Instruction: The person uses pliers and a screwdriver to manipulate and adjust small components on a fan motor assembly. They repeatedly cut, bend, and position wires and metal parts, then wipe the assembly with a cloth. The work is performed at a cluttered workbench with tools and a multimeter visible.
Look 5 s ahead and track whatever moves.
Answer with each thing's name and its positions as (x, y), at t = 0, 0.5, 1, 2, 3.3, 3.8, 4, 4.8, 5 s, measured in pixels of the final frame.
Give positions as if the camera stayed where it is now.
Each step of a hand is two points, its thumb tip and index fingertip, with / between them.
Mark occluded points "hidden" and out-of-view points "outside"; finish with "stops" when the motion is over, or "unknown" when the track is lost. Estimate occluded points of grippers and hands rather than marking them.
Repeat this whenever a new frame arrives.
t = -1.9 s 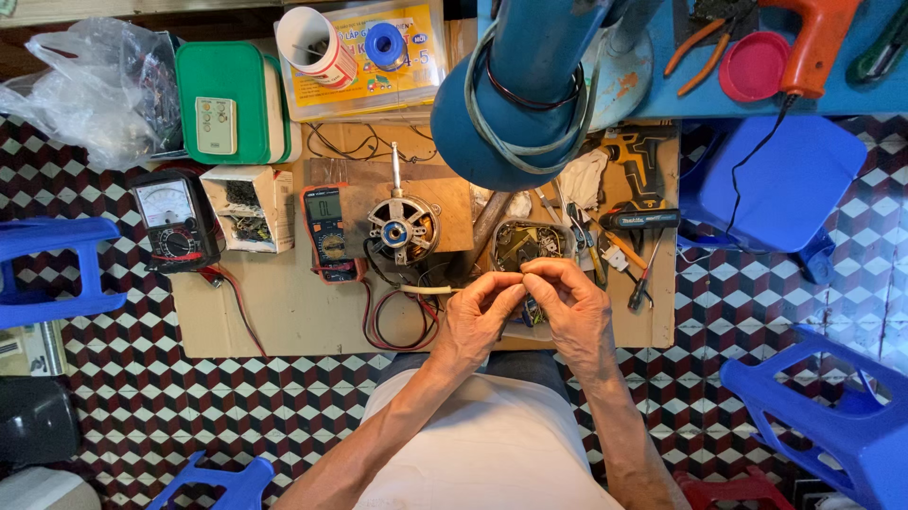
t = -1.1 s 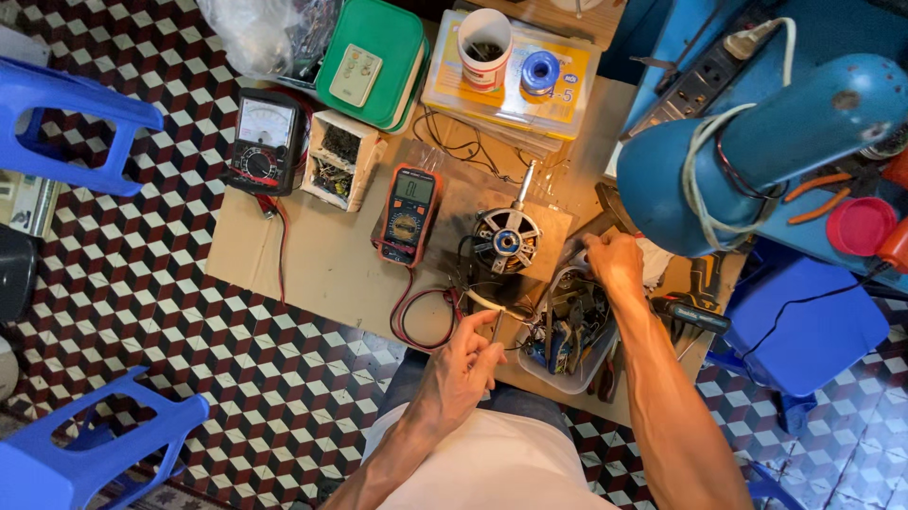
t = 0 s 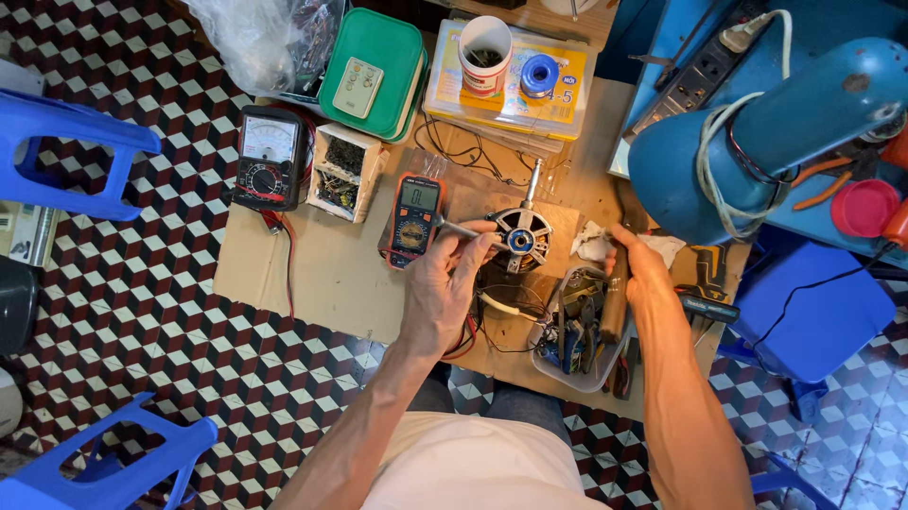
steel punch rod: (471, 234) (461, 223) (443, 215) (470, 239) (517, 294) (464, 243) (464, 233) (507, 209) (510, 216)
rusty hammer with thick brown wooden handle: (620, 262) (611, 363) (731, 403) (625, 239) stops
black cross-peen hammer with dark handle: hidden hidden hidden hidden hidden (645, 324) (650, 336) (721, 432) (669, 374)
left hand: (483, 240)/(488, 229) (477, 233)/(485, 221) (457, 226)/(466, 214) (487, 251)/(494, 237) (527, 315)/(538, 303) (473, 259)/(485, 244) (475, 247)/(485, 230) (523, 231)/(527, 212) (523, 234)/(526, 216)
right hand: (615, 225)/(615, 235) (577, 364)/(591, 351) (663, 382)/(678, 378) (689, 395)/(695, 389) (659, 353)/(663, 348) (622, 339)/(648, 324) (628, 350)/(658, 334) (662, 419)/(673, 410) (616, 385)/(633, 375)

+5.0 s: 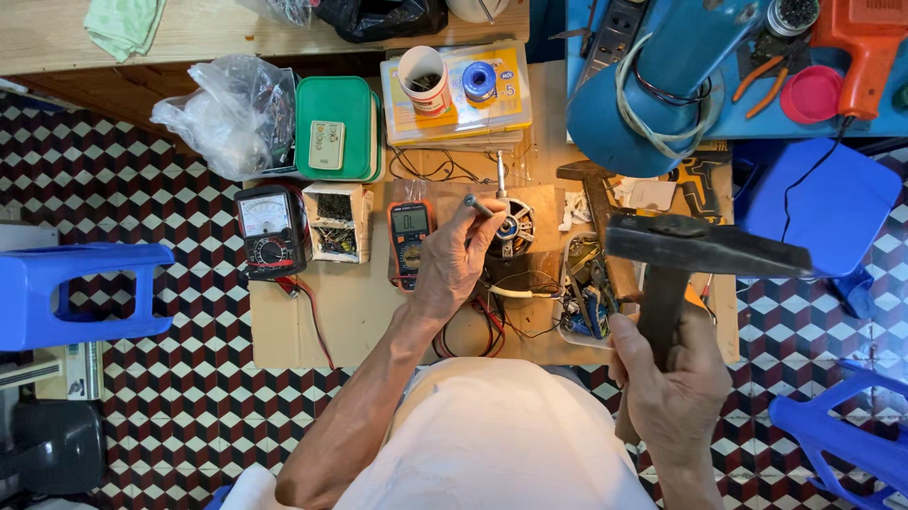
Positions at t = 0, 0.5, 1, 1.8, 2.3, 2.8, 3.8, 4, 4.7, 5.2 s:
steel punch rod: (482, 208) (477, 212) (479, 212) (487, 216) (490, 218) (487, 220) (492, 217) (487, 216) (471, 213) (460, 211)
black cross-peen hammer with dark handle: (664, 300) (642, 291) (633, 277) (627, 281) (620, 280) (550, 235) (571, 244) (552, 252) (551, 260) (617, 243)
left hand: (499, 221)/(497, 204) (494, 224)/(494, 208) (495, 224)/(494, 209) (500, 229)/(499, 213) (501, 232)/(502, 216) (506, 234)/(503, 223) (497, 231)/(495, 215) (493, 232)/(498, 210) (498, 236)/(499, 217) (478, 223)/(476, 210)
right hand: (621, 325)/(634, 312) (603, 312)/(623, 296) (597, 303)/(615, 292) (591, 305)/(609, 294) (585, 306)/(605, 286) (565, 274)/(566, 215) (573, 283)/(583, 219) (568, 290)/(570, 231) (560, 294)/(567, 242) (605, 286)/(622, 234)

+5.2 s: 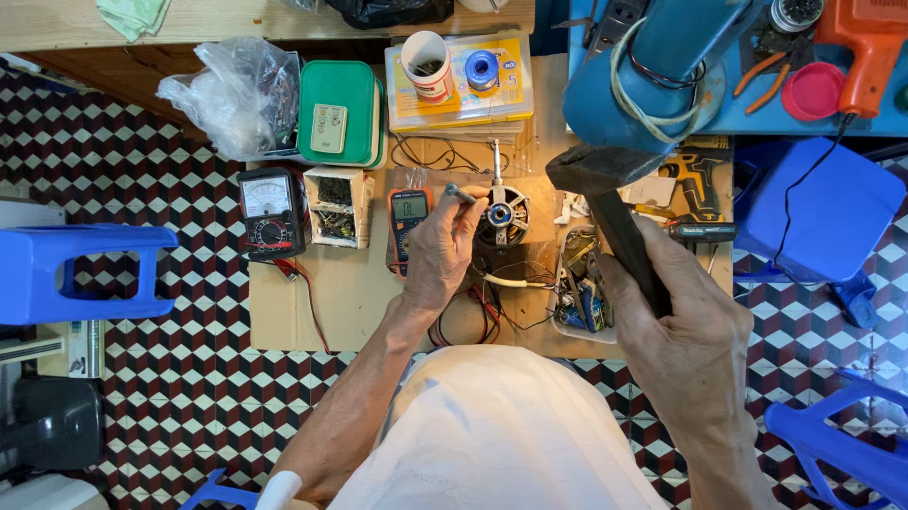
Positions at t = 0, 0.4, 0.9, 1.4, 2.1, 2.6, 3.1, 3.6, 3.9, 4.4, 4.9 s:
steel punch rod: (464, 195) (478, 199) (462, 189) (477, 202) (463, 195) (472, 203) (481, 202) (491, 205) (491, 201) (395, 232) hidden
black cross-peen hammer with dark handle: (617, 227) (602, 225) (601, 225) (593, 230) (622, 266) (616, 256) (620, 249) (622, 256) (633, 268) (637, 275) (652, 289)
left hand: (481, 208)/(480, 195) (494, 211)/(492, 195) (482, 200)/(483, 187) (494, 212)/(492, 198) (481, 203)/(481, 192) (493, 205)/(489, 194) (501, 205)/(500, 191) (510, 209)/(508, 193) (510, 204)/(512, 192) (407, 245)/(403, 244) (449, 260)/(443, 261)
right hand: (604, 269)/(623, 217) (593, 267)/(613, 216) (590, 268)/(612, 221) (582, 273)/(602, 226) (591, 292)/(608, 276) (591, 288)/(607, 279) (592, 280)/(607, 276) (593, 286)/(609, 285) (605, 293)/(623, 291) (629, 298)/(646, 295) (646, 296)/(669, 285)

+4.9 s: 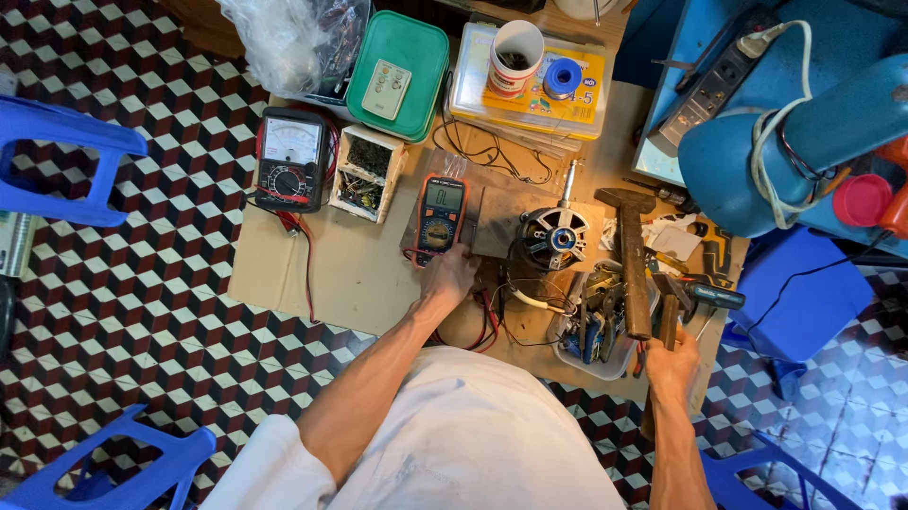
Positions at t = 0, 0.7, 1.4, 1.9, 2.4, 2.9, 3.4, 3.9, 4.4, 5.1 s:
black cross-peen hammer with dark handle: (665, 337) (673, 312) stops
left hand: (478, 259)/(470, 257) (478, 253)/(474, 231) (564, 258)/(566, 223) (565, 259)/(562, 225) (563, 257)/(572, 228) (570, 262)/(582, 239) (563, 259)/(563, 243) (565, 260)/(565, 247) (569, 260)/(565, 231) (504, 223)/(500, 204)
right hand: (650, 338)/(671, 332) (667, 334)/(691, 322) (576, 290)/(589, 279) (559, 303)/(568, 293) (540, 327)/(539, 330) (597, 370)/(594, 369) (587, 337)/(583, 335) (579, 341)/(575, 341) (575, 341)/(572, 339) (564, 344)/(562, 343)

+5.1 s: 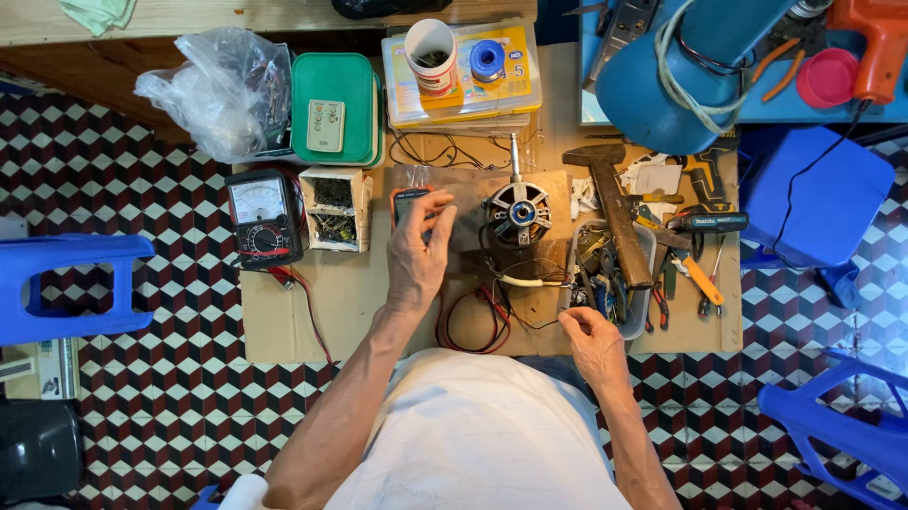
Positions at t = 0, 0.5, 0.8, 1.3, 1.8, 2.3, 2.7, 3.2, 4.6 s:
steel punch rod: hidden hidden hidden hidden (449, 289) (457, 212) (471, 202) (455, 192) (504, 210)
left hand: (453, 213)/(445, 197) (447, 271)/(449, 265) (481, 274)/(472, 266) (479, 252)/(473, 241) (463, 302)/(464, 297) (482, 218)/(488, 216) (478, 200)/(487, 201) (484, 200)/(486, 199) (523, 223)/(519, 210)
right hand: (563, 316)/(564, 316) (558, 315)/(561, 315) (562, 324)/(564, 326) (584, 352)/(586, 352) (562, 342)/(564, 341) (546, 338)/(550, 337) (548, 337)/(551, 335) (548, 331)/(551, 330) (555, 329)/(557, 326)

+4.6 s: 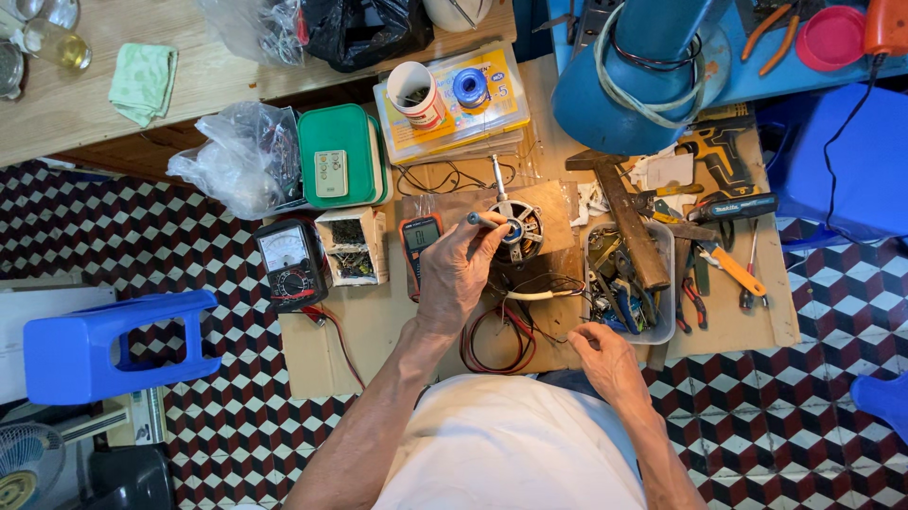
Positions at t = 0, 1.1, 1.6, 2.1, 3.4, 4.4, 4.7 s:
rusty hammer with thick brown wooden handle: (627, 218) (616, 228) (618, 226) (522, 330) stops
black cross-peen hammer with dark handle: (682, 245) (682, 245) (682, 245) (668, 258) (534, 233) (510, 242) (519, 232)
left hand: (505, 232)/(499, 219) (508, 228)/(500, 215) (506, 232)/(499, 220) (491, 229)/(484, 218) (490, 231)/(479, 219) (488, 236)/(478, 218) (486, 233)/(473, 223)
right hand: (572, 334)/(576, 331) (628, 282)/(644, 264) (604, 273)/(625, 251) (661, 260)/(674, 261) (540, 257)/(534, 206) (518, 262)/(515, 208) (535, 259)/(525, 220)

